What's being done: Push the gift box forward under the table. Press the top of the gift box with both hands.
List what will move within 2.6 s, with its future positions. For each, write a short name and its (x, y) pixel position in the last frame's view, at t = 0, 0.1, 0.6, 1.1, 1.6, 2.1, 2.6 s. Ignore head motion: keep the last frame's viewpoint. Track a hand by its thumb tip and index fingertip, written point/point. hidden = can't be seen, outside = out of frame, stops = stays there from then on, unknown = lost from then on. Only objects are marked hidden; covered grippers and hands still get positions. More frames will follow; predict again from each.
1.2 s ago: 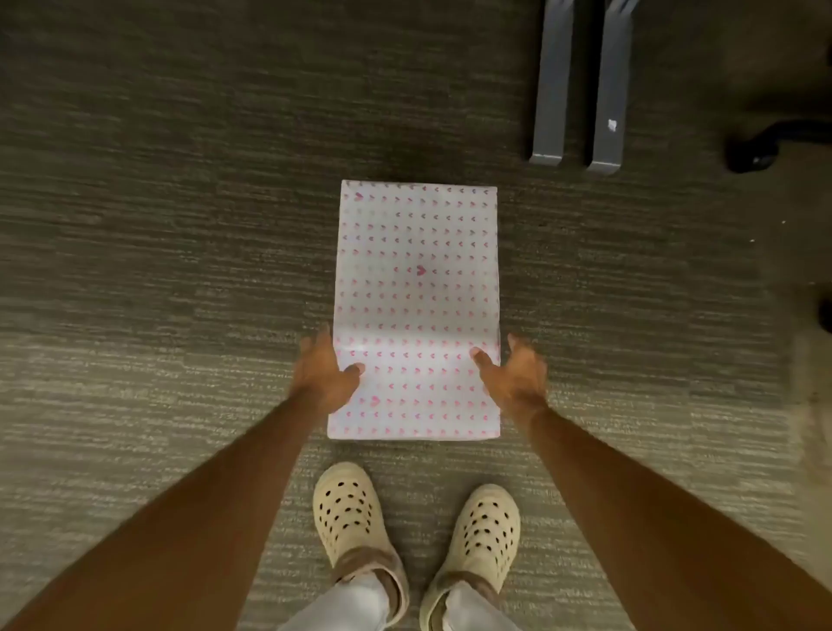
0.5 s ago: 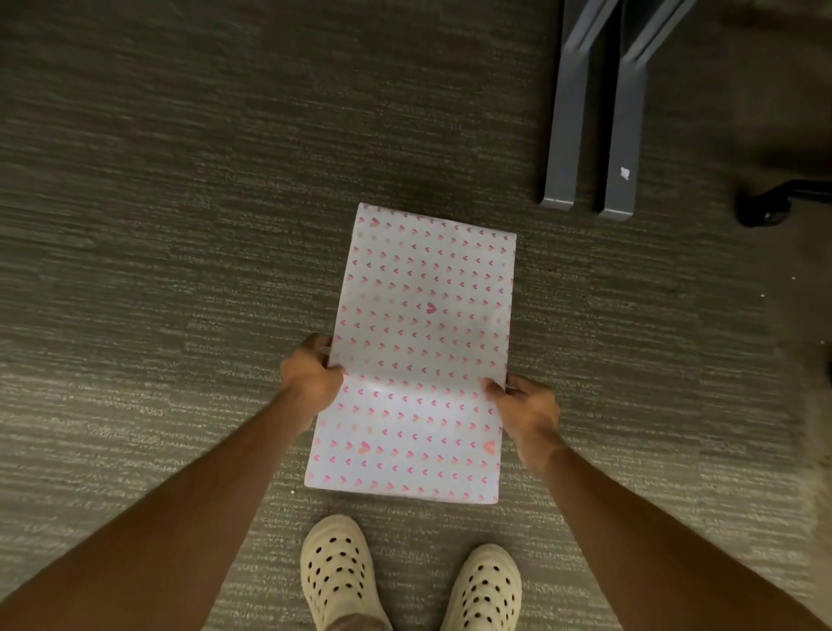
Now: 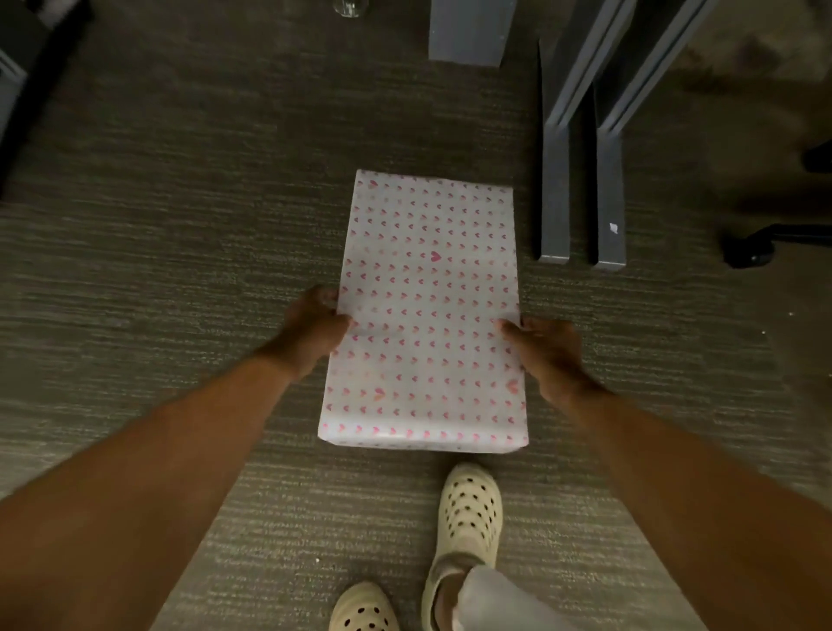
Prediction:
white gift box with pink hearts: (428, 310) (428, 290) (416, 208) (411, 193) (416, 199) stops
left hand: (354, 315)/(352, 300) (353, 290)/(351, 277) (353, 211)/(349, 201) (352, 188)/(351, 182) (358, 196)/(355, 186) (411, 182)/(386, 116) (422, 181)/(396, 103)
right hand: (498, 323)/(500, 325) (498, 297)/(500, 301) (472, 205)/(482, 213) (465, 187)/(474, 196) (470, 197)/(477, 206) (442, 189)/(478, 134) (436, 183)/(475, 117)

